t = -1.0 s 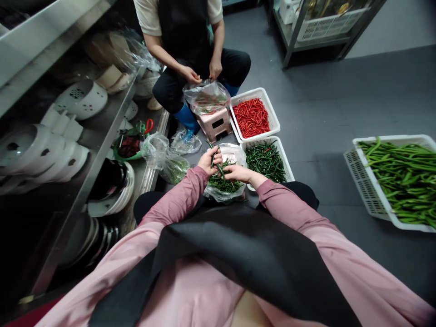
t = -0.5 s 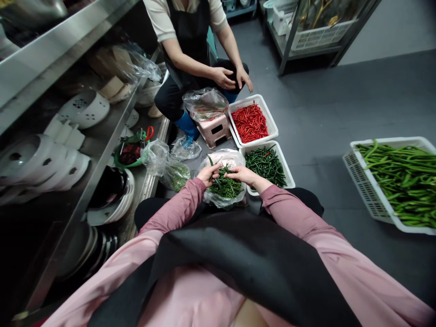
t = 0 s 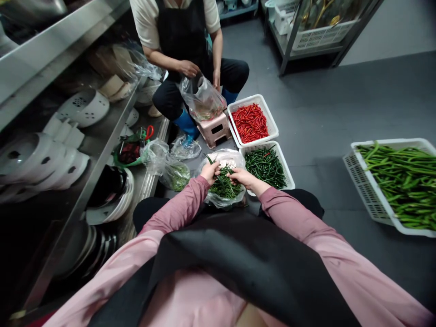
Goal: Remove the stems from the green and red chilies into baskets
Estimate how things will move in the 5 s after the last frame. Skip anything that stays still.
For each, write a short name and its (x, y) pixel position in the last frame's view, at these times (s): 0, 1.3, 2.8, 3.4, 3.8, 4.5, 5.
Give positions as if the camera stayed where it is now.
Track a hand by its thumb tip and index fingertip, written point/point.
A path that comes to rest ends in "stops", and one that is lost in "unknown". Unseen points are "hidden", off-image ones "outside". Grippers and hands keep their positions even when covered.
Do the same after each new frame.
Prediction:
bunch of small green chilies: (230, 173) (239, 167) (236, 170) (248, 164) (248, 165) (244, 163) (234, 166)
single green chili: (210, 162) (223, 165) (231, 171) hidden hidden hidden hidden
left hand: (223, 158)/(216, 165) (228, 174)/(226, 170) unknown
right hand: (225, 177)/(228, 177) (231, 170)/(234, 168) (230, 162)/(232, 164) (244, 153)/(247, 157) (241, 157)/(246, 158) (234, 162)/(239, 163) (225, 169)/(228, 167)

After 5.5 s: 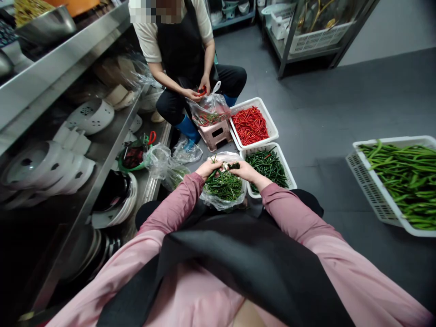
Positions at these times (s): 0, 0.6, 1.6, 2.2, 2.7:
left hand: (227, 162)/(221, 166) (225, 163)/(222, 165) (225, 158)/(229, 162) (221, 155)/(227, 159) (231, 171)/(228, 174)

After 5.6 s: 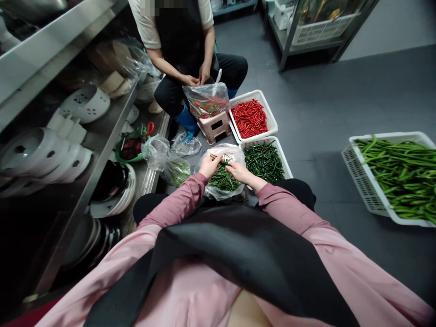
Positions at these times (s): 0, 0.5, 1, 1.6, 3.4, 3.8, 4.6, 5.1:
bunch of small green chilies: (227, 163) (227, 163) (229, 165) (230, 168) (228, 161) (228, 166) (229, 162) (243, 150)
right hand: (224, 167)/(225, 172) (225, 162)/(227, 168) (227, 166)/(229, 171) (228, 171)/(225, 172) (221, 163)/(223, 164) (220, 165)/(225, 165) (221, 162)/(228, 163) (234, 148)/(239, 151)

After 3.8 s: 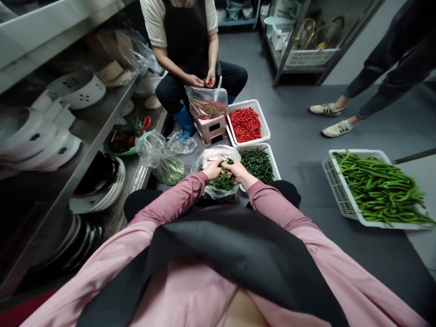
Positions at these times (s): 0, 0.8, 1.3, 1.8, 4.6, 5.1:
bunch of small green chilies: (228, 165) (228, 162) (242, 152) (244, 162) (236, 175) (236, 177)
left hand: (222, 170)/(227, 161) (209, 162)/(209, 165) (220, 174)/(219, 174) (212, 169)/(211, 168) (232, 183)/(231, 182) (230, 181)/(226, 184)
right hand: (220, 164)/(224, 165) (220, 161)/(226, 163) (234, 149)/(238, 152) (243, 153)/(245, 153) (230, 170)/(236, 173) (232, 171)/(234, 173)

